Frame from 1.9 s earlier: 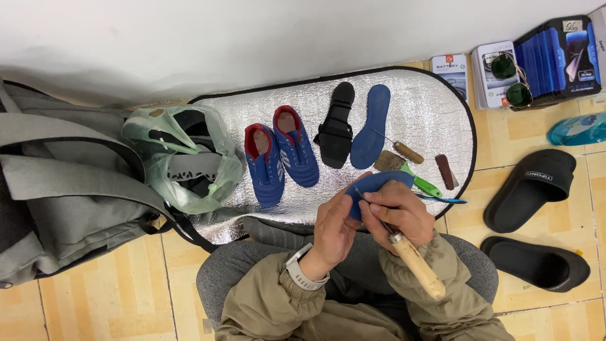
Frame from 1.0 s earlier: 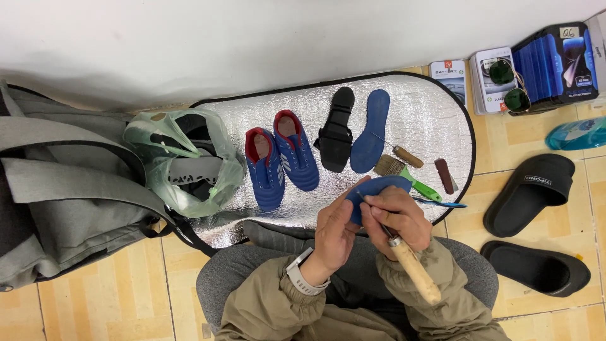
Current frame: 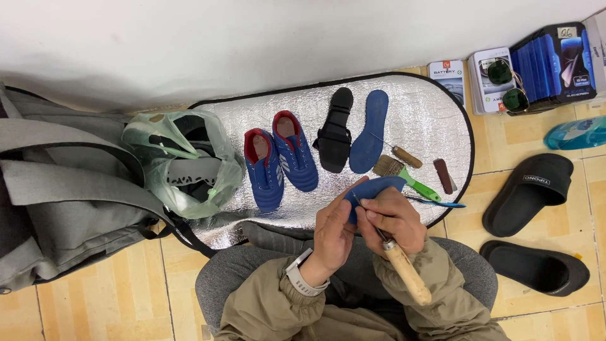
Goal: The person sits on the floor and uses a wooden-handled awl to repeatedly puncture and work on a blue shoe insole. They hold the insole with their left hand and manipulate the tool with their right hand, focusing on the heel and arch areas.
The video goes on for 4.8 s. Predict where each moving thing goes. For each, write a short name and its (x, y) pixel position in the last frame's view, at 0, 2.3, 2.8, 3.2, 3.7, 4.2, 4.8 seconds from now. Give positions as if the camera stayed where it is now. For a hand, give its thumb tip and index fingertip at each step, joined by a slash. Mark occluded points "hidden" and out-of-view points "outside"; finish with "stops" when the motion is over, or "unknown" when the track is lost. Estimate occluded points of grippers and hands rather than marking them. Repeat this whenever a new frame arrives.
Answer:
blue shoe insole: (370, 188) (367, 189) (368, 186) (370, 187) (362, 191) (355, 193) (362, 188)
awl with long pale wooden handle: (396, 255) (400, 253) (397, 249) (396, 254) (422, 229) (413, 229) (409, 241)
right hand: (364, 203)/(370, 207) (357, 211)/(367, 218) (359, 207)/(369, 213) (359, 211)/(369, 217) (369, 209)/(382, 212) (368, 200)/(379, 206) (361, 205)/(372, 211)

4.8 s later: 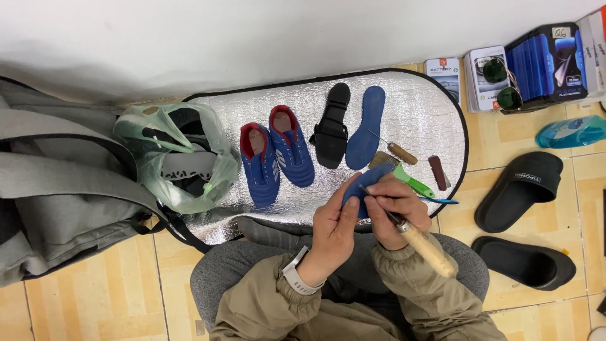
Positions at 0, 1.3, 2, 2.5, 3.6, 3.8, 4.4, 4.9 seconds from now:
right hand: (364, 199)/(375, 206) (366, 199)/(375, 205) (367, 200)/(375, 206) (368, 199)/(376, 206) (373, 190)/(380, 201) (371, 192)/(378, 201) (365, 196)/(374, 207) (366, 194)/(375, 207)

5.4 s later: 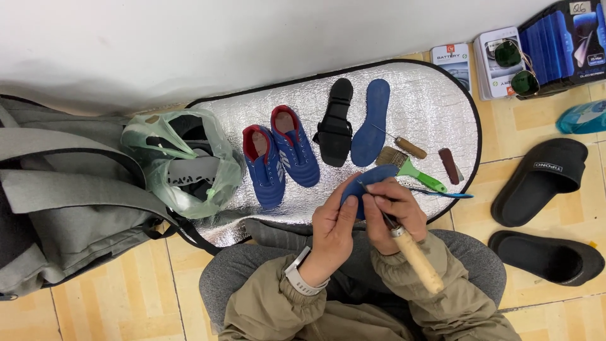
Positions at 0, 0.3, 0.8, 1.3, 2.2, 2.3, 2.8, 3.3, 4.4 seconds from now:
blue shoe insole: (365, 179) (364, 180) (366, 180) (366, 180) (361, 213) (364, 217) (363, 216) (362, 215) (371, 176)
awl with long pale wooden handle: (404, 241) (400, 246) (400, 246) (399, 247) (448, 186) (445, 196) (435, 194) (437, 196) (417, 241)
left hand: (350, 199)/(358, 173) (349, 200)/(357, 174) (350, 200)/(357, 174) (351, 200)/(358, 174) (340, 196)/(348, 185) (341, 197)/(348, 186) (341, 200)/(351, 189) (342, 198)/(351, 187) (347, 204)/(357, 175)
right hand: (370, 192)/(378, 203) (372, 191)/(381, 203) (378, 185)/(387, 196) (384, 182)/(393, 191) (394, 193)/(397, 190) (389, 197)/(392, 193) (381, 193)/(385, 189) (386, 193)/(388, 189) (364, 204)/(375, 204)

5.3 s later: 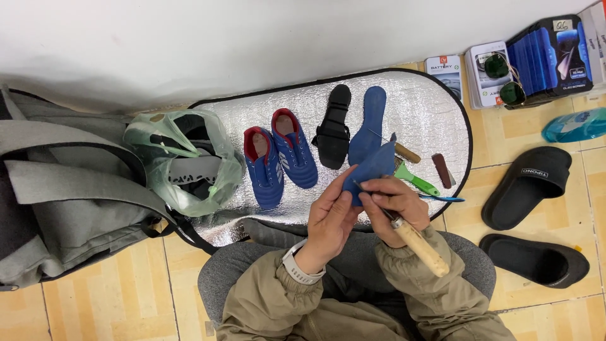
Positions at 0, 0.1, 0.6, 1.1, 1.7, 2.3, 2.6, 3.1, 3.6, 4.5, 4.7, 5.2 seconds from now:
blue shoe insole: (374, 169) (375, 169) (376, 169) (374, 169) (370, 173) (372, 172) (371, 174) (374, 173) (370, 181) (383, 161) (380, 163) (379, 165)
awl with long pale wooden handle: (406, 230) (407, 228) (411, 232) (402, 237) (408, 236) (400, 240) (403, 236) (402, 239) (431, 218) (431, 229) (415, 229) (413, 231)
left hand: (348, 196)/(353, 169) (347, 195)/(353, 168) (347, 198)/(353, 170) (348, 201)/(353, 173) (350, 191)/(358, 162) (344, 196)/(352, 172) (344, 196)/(351, 172) (342, 198)/(350, 172) (345, 197)/(351, 173) (358, 203)/(359, 176) stops
right hand: (361, 193)/(371, 199) (361, 192)/(370, 198) (365, 195)/(374, 203) (358, 203)/(369, 211) (364, 194)/(377, 205) (363, 191)/(377, 204) (367, 187)/(379, 200) (366, 189)/(378, 201) (396, 178)/(406, 190) (377, 195)/(393, 203) (365, 199)/(379, 205) (365, 197)/(377, 204)

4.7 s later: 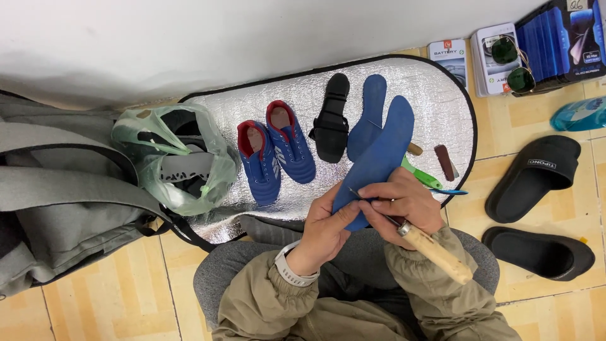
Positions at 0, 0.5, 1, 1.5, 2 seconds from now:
blue shoe insole: (377, 161) (376, 163) (373, 163) (366, 173) (365, 177)
awl with long pale wooden handle: (413, 235) (410, 237) (409, 232) (429, 209) (427, 212)
right hand: (360, 202)/(375, 209) (360, 200)/(372, 208) (359, 197)/(371, 207) (369, 191)/(384, 192) (362, 197)/(373, 199)

